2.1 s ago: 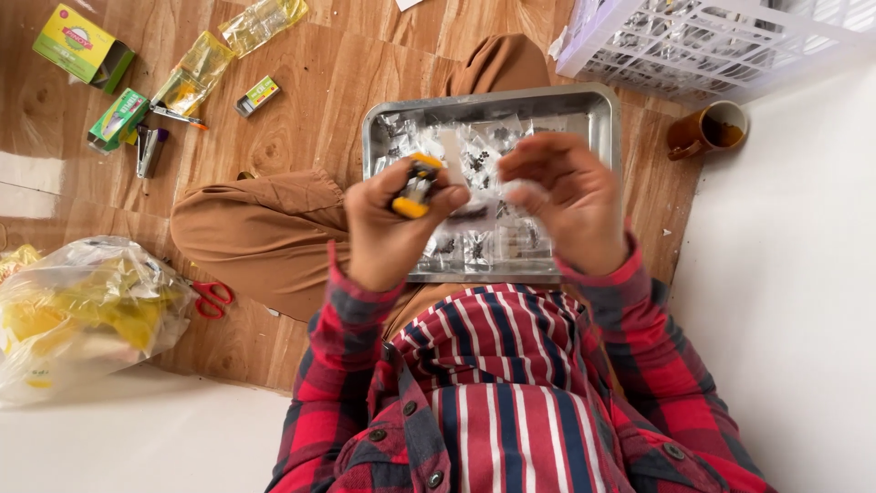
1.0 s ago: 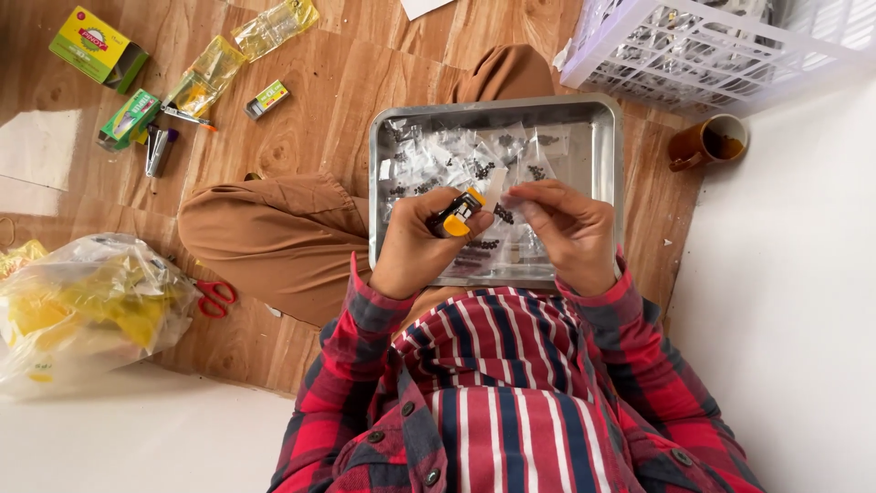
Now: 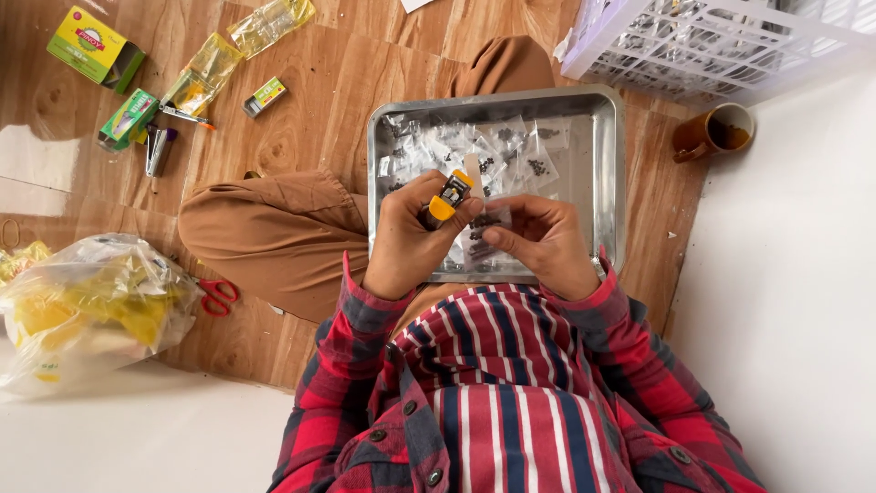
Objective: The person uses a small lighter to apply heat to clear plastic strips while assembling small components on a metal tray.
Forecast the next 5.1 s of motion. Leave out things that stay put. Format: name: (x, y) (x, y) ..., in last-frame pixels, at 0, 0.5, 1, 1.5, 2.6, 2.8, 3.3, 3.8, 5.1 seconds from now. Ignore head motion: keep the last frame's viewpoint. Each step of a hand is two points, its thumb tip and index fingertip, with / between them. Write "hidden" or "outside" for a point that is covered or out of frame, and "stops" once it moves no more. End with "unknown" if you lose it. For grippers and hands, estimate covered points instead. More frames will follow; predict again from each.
yellow and black stapler: (449, 197) (453, 203) (455, 202) (471, 217) (264, 148) (251, 143) (246, 142) (251, 131) (434, 197)
white strip with stapled packets: (476, 196) (478, 199) (492, 197) (483, 202) (635, 226) hidden hidden hidden hidden
left hand: (478, 198)/(466, 214) (477, 204)/(469, 209) (465, 224)/(461, 165) (478, 227)/(474, 195) (244, 138)/(269, 134) (233, 130)/(252, 134) (250, 133)/(257, 140) (256, 126)/(263, 124) (475, 197)/(468, 207)
right hand: (477, 232)/(480, 207) (468, 226)/(471, 220) (482, 215)/(484, 203) (481, 226)/(483, 203) (678, 145)/(711, 114) (610, 43)/(628, 13) outside outside (469, 223)/(464, 220)

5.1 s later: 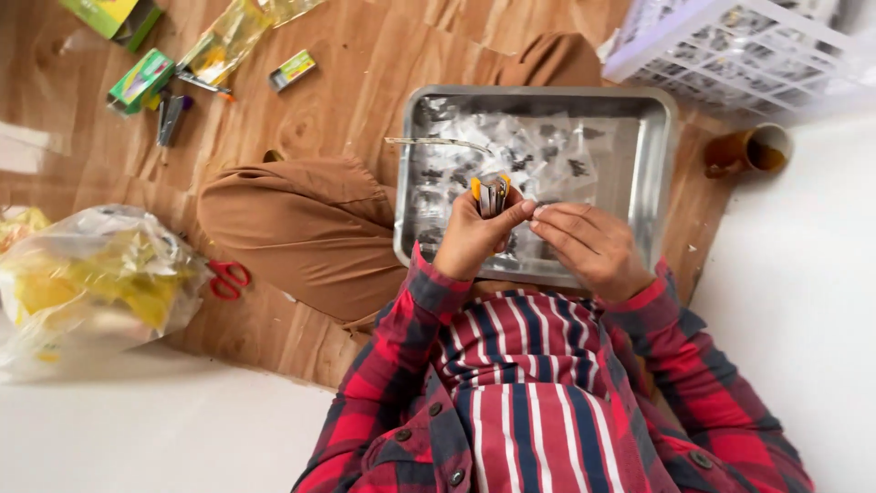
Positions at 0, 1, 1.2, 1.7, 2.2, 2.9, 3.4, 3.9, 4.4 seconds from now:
yellow and black stapler: (490, 197) (496, 209) (517, 242) (489, 290) (448, 362) (555, 211) (565, 221) (557, 211) (562, 215)
long white paper strip: (445, 142) (507, 168) (554, 154) (457, 245) (285, 406) (566, 155) (566, 154) (546, 113) (558, 123)
small clear packet of dark bits: hidden (598, 173) (598, 173) (598, 176) (601, 190) (617, 230) (595, 250) (582, 240) (580, 243)
left hand: (535, 202)/(523, 210) (538, 222)/(523, 201) (573, 259)/(565, 241) (532, 449)/(524, 472) (566, 350)/(574, 363) (598, 221)/(574, 226) (607, 238)/(583, 241) (588, 213)/(570, 225) (598, 220)/(577, 223)
right hand: (541, 233)/(533, 228) (608, 187)/(632, 173) (589, 183)/(618, 171) (593, 186)/(609, 175) (614, 185)/(616, 178) (628, 219)/(630, 213) (588, 234)/(594, 225) (582, 230)/(583, 228) (580, 232)/(581, 231)

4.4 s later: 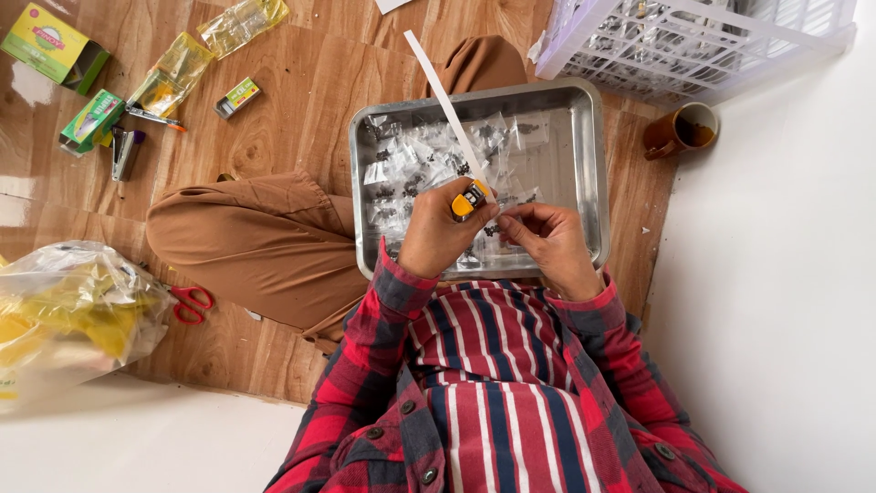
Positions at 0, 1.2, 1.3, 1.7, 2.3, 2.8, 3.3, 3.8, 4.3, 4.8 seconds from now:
yellow and black stapler: (469, 200) (470, 216) (470, 215) (479, 222) (478, 225) (469, 207) (460, 201) (469, 209) (469, 211) (462, 209)
long white paper strip: (450, 114) (474, 131) (474, 128) (455, 141) (478, 132) (533, 123) (478, 141) (492, 142) (491, 143) (475, 121)
small clear packet of dark bits: hidden hidden hidden hidden hidden hidden hidden (533, 225) (510, 216) (490, 238)
left hand: (503, 201)/(485, 206) (491, 239)/(485, 194) (491, 240)/(485, 193) (496, 239)/(489, 209) (488, 241)/(488, 216) (482, 234)/(478, 199) (489, 206)/(476, 212) (492, 214)/(482, 221) stops
right hand: (493, 216)/(496, 215) (510, 213)/(513, 212) (512, 211)/(515, 210) (499, 214)/(498, 214) (484, 234)/(494, 211) (504, 194)/(507, 196) (527, 223)/(524, 190) (530, 239)/(534, 223) (515, 210)/(520, 195) (507, 248)/(506, 242)

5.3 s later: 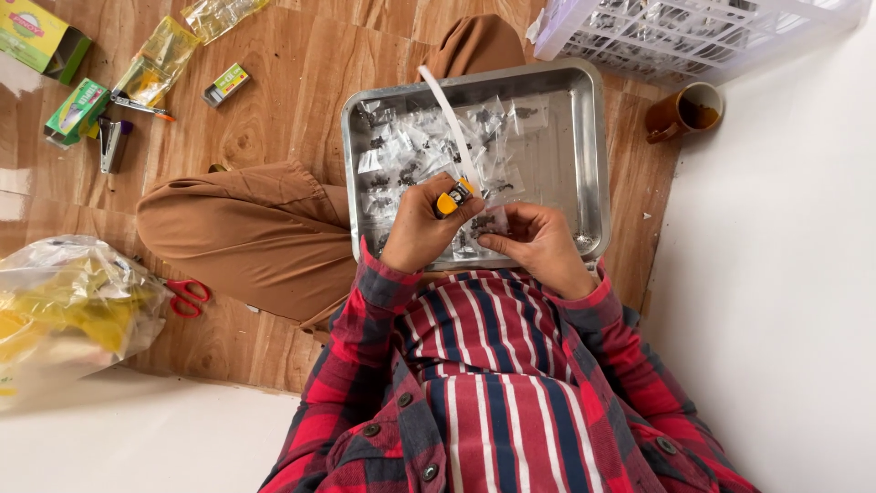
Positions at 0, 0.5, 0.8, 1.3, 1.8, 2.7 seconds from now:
yellow and black stapler: (453, 199) (461, 203) (461, 201) (451, 209) (460, 217) (466, 205)
long white paper strip: (454, 127) (467, 122) (466, 128) (482, 138) (468, 135) (464, 105)
small clear packet of dark bits: (487, 222) (491, 222) (488, 223) (491, 222) (492, 220) (497, 204)
left hand: (486, 198)/(469, 213) (489, 207)/(472, 214) (486, 207)/(470, 214) (462, 230)/(459, 182) (472, 236)/(472, 200) (477, 221)/(477, 191)
right hand: (472, 240)/(479, 218) (475, 224)/(477, 223) (474, 224)/(478, 222) (479, 219)/(486, 214) (475, 223)/(479, 215) (484, 221)/(497, 179)

